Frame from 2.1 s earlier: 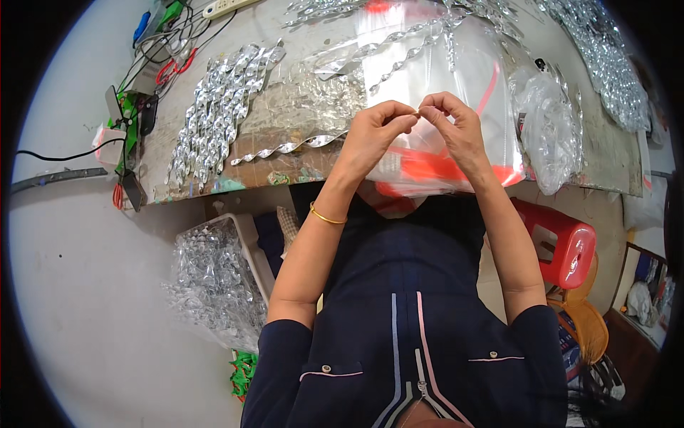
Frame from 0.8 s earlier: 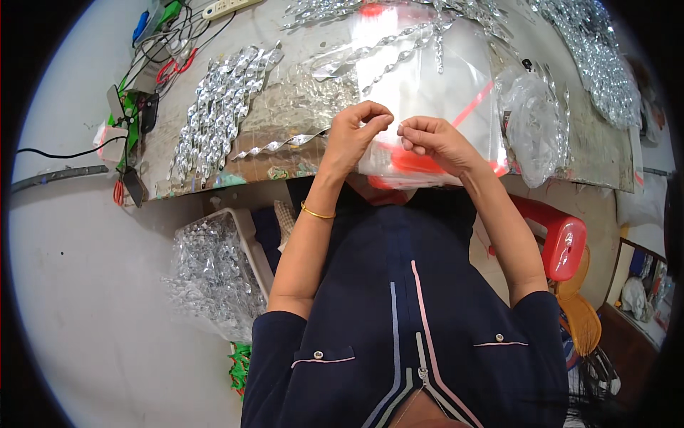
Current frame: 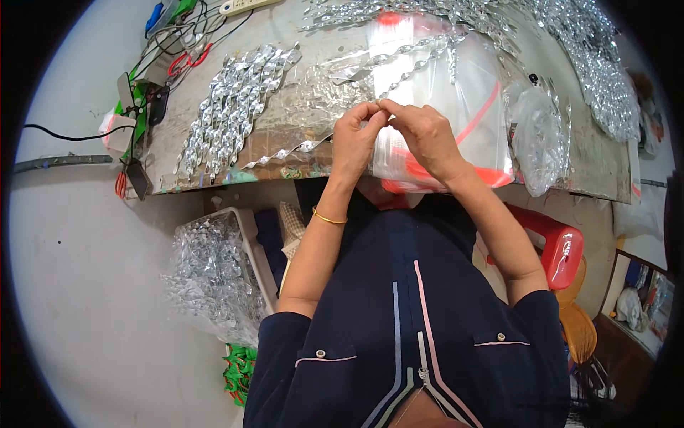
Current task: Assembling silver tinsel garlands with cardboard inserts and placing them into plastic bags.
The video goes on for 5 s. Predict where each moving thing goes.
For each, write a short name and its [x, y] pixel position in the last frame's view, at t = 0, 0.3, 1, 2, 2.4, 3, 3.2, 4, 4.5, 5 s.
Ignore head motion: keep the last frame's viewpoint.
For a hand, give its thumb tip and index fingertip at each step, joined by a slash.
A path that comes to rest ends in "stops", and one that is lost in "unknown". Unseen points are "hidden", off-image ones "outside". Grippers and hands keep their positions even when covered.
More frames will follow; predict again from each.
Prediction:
twisted silver strip: [307, 146] [303, 144] [298, 149] [298, 148] [293, 147] [241, 110] [224, 110] hidden hidden hidden
left hand: [385, 113]/[388, 114] [384, 111]/[386, 115] [374, 113]/[379, 115] [376, 116]/[380, 119] [370, 124]/[369, 117] [261, 76]/[262, 76] [242, 66]/[235, 63] [315, 156]/[316, 143] [321, 156]/[325, 144] [363, 130]/[347, 103]
right hand: [398, 120]/[385, 101] [397, 112]/[393, 108] [381, 116]/[378, 108] [429, 71]/[426, 70] [393, 81]/[383, 83] [408, 124]/[401, 118] [405, 140]/[399, 138] [493, 50]/[491, 47] [429, 3]/outside [501, 33]/[504, 21]

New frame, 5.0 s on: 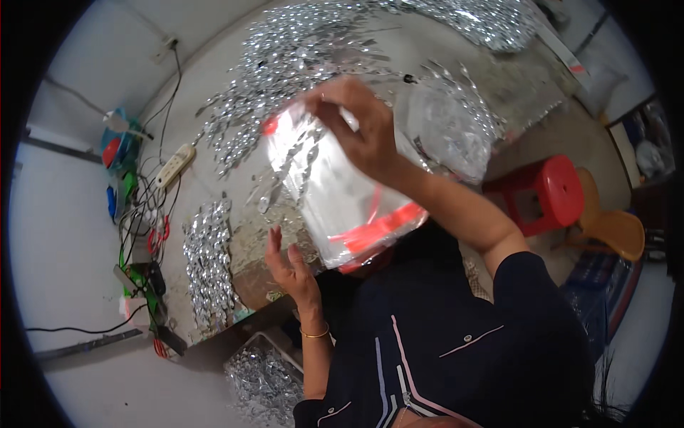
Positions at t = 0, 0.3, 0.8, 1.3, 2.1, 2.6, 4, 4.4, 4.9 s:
twisted silver strip: [310, 107] [347, 195] [344, 265] [340, 264] [331, 262] [335, 247] [327, 258] [321, 247] [321, 243]
left hand: [295, 245]/[273, 232] [348, 215]/[335, 184] [353, 217]/[353, 204] [345, 223]/[350, 213] [332, 211]/[341, 215] [354, 235]/[347, 223] [319, 222]/[330, 213] [314, 220]/[325, 203] [315, 218]/[324, 200]
right hand: [316, 108]/[306, 100] [358, 202]/[349, 181] [457, 137]/[456, 131] [482, 106]/[480, 104] [352, 225]/[350, 220] [352, 206]/[349, 216] [334, 180]/[336, 160] [322, 207]/[323, 186] [326, 206]/[328, 183]

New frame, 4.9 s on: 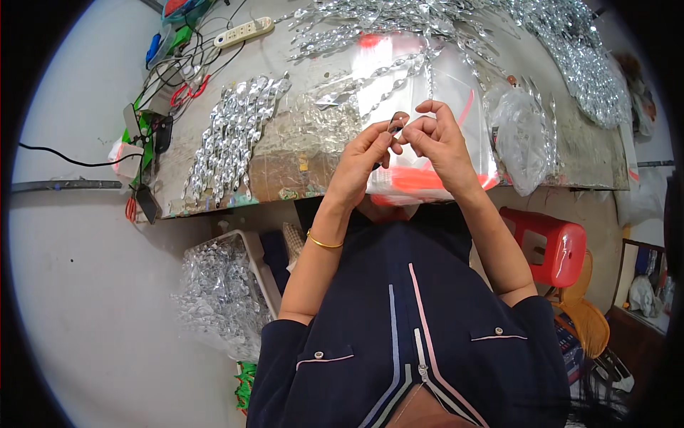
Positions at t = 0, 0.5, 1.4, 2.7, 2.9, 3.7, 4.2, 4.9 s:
twisted silver strip: [378, 160] [392, 135] [383, 147] [381, 145] [381, 142] [360, 133] [350, 129] [338, 145]
left hand: [388, 134]/[402, 124] [390, 140]/[400, 128] [391, 151]/[397, 130] [384, 150]/[388, 131] [385, 150]/[390, 130] [375, 129]/[382, 112] [372, 117]/[379, 99] [410, 103]/[411, 102]
right hand: [408, 127]/[416, 111] [407, 132]/[414, 115] [407, 135]/[403, 118] [397, 132]/[406, 109] [398, 134]/[399, 114] [415, 109]/[403, 113] [430, 95]/[421, 102] [411, 89]/[413, 99]

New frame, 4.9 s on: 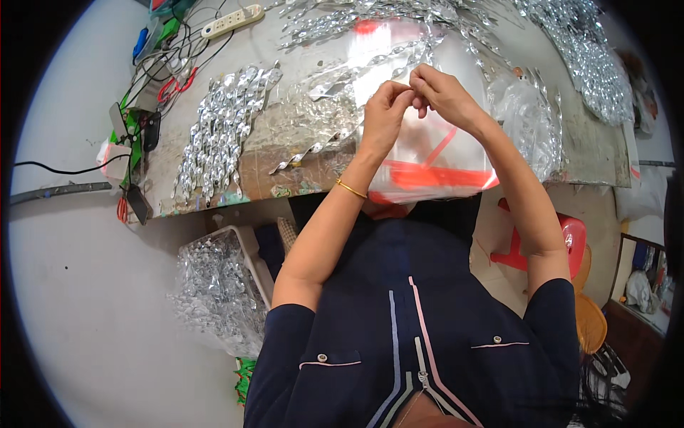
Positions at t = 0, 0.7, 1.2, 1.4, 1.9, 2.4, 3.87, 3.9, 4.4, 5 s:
twisted silver strip: [333, 138] [334, 145] [337, 145] [336, 145] [333, 147] [334, 146] [317, 148] [316, 148] [313, 161] [358, 161]
left hand: [412, 93]/[412, 92] [404, 102]/[406, 105] [414, 91]/[415, 93] [411, 95]/[412, 98] [408, 98]/[410, 99] [413, 103]/[414, 105] [401, 115]/[402, 108] [401, 115]/[402, 109] [394, 113]/[397, 110] [388, 104]/[391, 107]
right hand: [414, 78]/[416, 89] [469, 108]/[469, 108] [426, 92]/[430, 90] [424, 93]/[427, 89] [432, 98]/[430, 92] [432, 95]/[429, 93] [424, 140]/[416, 139] [423, 141]/[411, 138] [398, 125]/[388, 97] [401, 107]/[401, 103]

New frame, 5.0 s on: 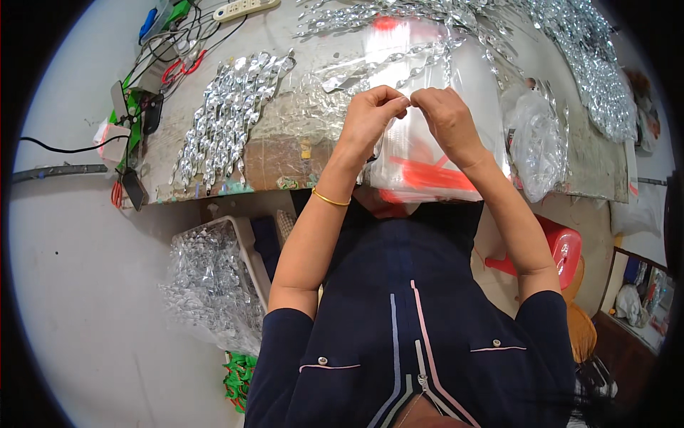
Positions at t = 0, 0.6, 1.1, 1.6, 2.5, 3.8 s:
twisted silver strip: [371, 157] [376, 153] [375, 152] [347, 194] [244, 98] hidden
left hand: [406, 102]/[407, 106] [403, 99]/[406, 103] [401, 108]/[403, 113] [391, 116]/[393, 121] [273, 51]/[269, 50] [280, 24]/[262, 14]
right hand: [418, 107]/[418, 102] [417, 99]/[416, 94] [461, 65]/[460, 65] [449, 76]/[446, 80] [437, 127]/[434, 120] [543, 148]/[543, 147]

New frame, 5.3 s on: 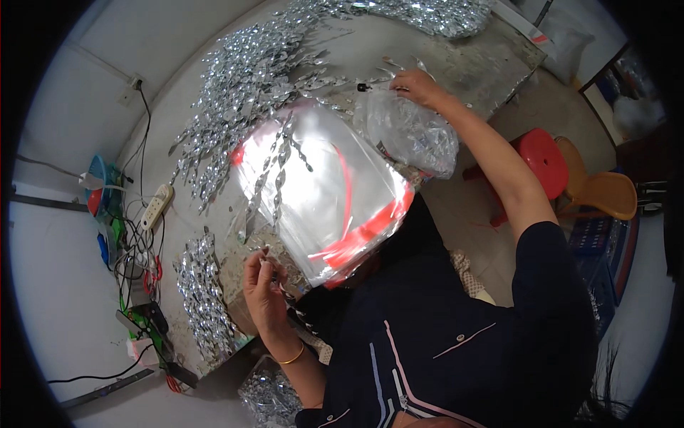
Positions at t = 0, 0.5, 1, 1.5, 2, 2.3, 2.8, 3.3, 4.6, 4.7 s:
twisted silver strip: [286, 303] [307, 303] [305, 300] [309, 298] [322, 308] [328, 315] [339, 326] [342, 325] [333, 310] [339, 312]
left hand: [266, 264]/[263, 249] [281, 263]/[279, 253] [281, 266]/[281, 255] [288, 261]/[290, 252] [301, 273]/[304, 262] [308, 279]/[313, 273] [331, 286]/[329, 282] [334, 287]/[331, 283] [323, 275]/[332, 268] [325, 271]/[330, 261]
right hand: [398, 93]/[393, 87] [405, 85]/[404, 86] [408, 43]/[405, 43] [329, 166]/[328, 165] [316, 264]/[317, 257] [328, 282]/[331, 274] [341, 285]/[344, 276] [347, 288]/[349, 286] [352, 263]/[346, 263] [341, 241]/[338, 237]

